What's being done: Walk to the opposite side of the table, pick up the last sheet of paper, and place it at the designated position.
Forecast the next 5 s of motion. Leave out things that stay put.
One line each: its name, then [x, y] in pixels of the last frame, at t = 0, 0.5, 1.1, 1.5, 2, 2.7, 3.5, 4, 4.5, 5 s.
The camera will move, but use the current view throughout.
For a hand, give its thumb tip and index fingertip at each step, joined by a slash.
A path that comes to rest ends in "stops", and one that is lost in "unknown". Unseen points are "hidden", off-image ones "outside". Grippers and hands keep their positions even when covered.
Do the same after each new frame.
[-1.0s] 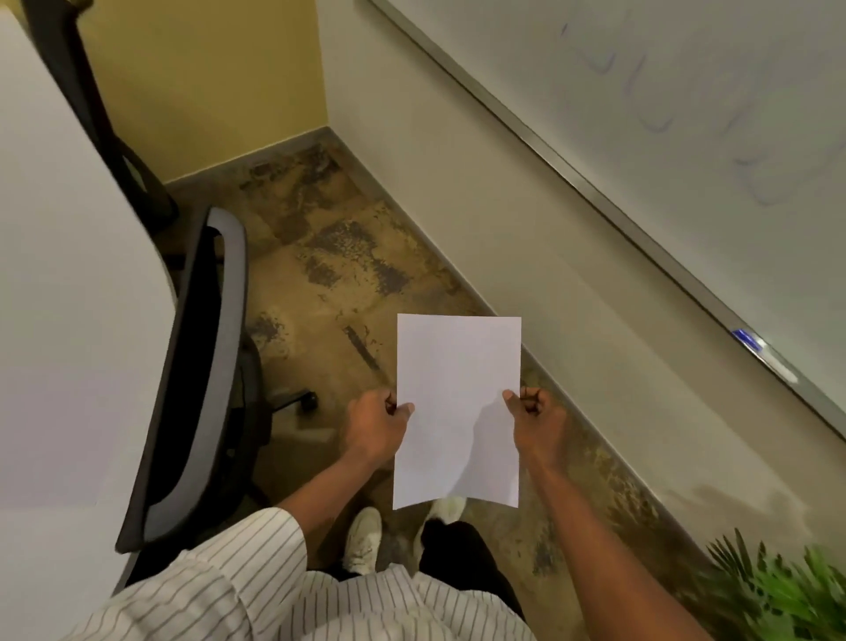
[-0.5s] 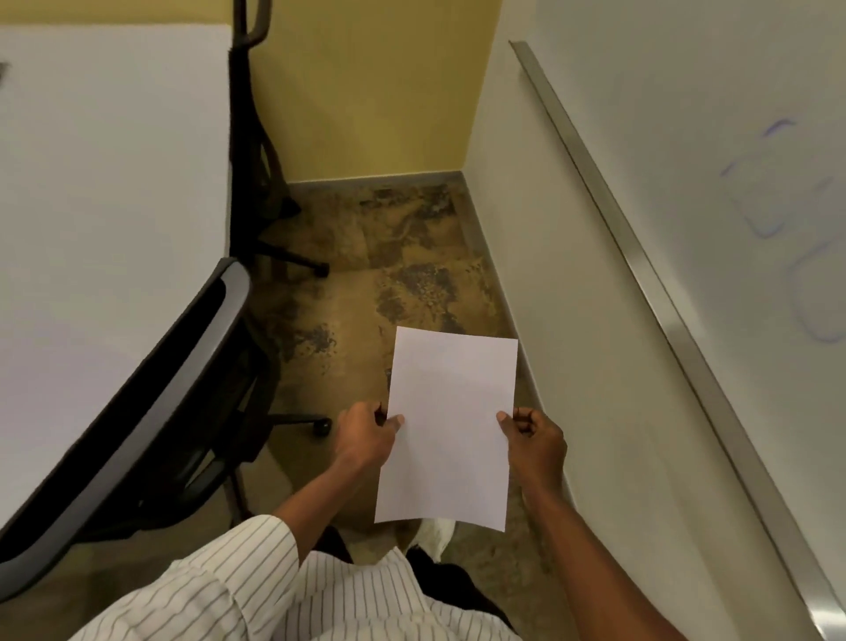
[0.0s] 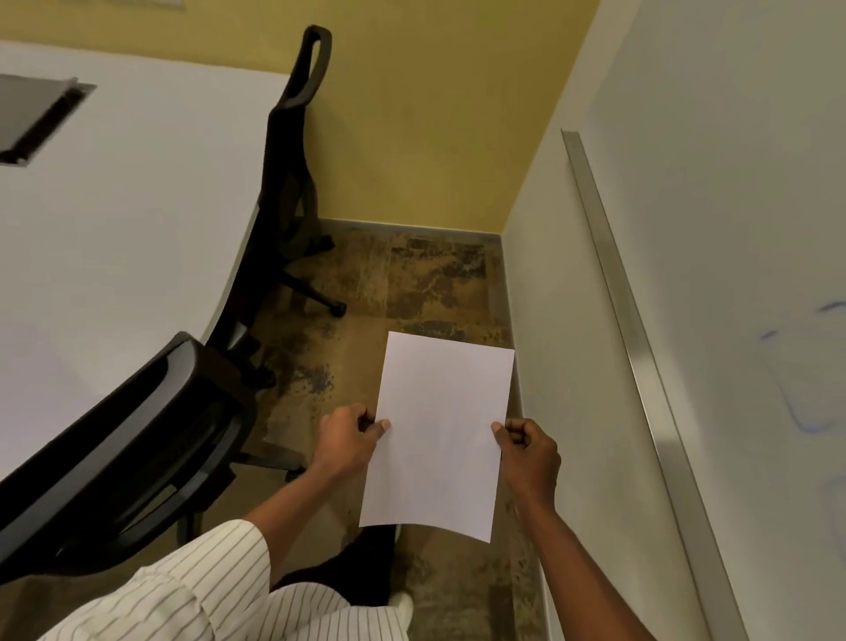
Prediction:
white sheet of paper: [440, 434] [435, 299] [342, 224] [262, 190] [147, 135] [180, 125] [204, 140] [207, 139] [206, 139] [203, 132]
left hand: [387, 420]/[380, 429] [393, 301]/[389, 309] [310, 245]/[313, 251] [244, 221]/[248, 227] [122, 158]/[123, 165] [167, 149]/[170, 155] [190, 156]/[190, 171] [190, 155]/[190, 165] stops
right hand: [496, 425]/[498, 429] [475, 287]/[477, 289] [368, 201]/[371, 202] [279, 166]/[282, 169] [164, 112]/[168, 116] [188, 102]/[183, 99] [209, 122]/[204, 119] [210, 125]/[207, 119] [210, 125]/[208, 119] [196, 107]/[198, 103]

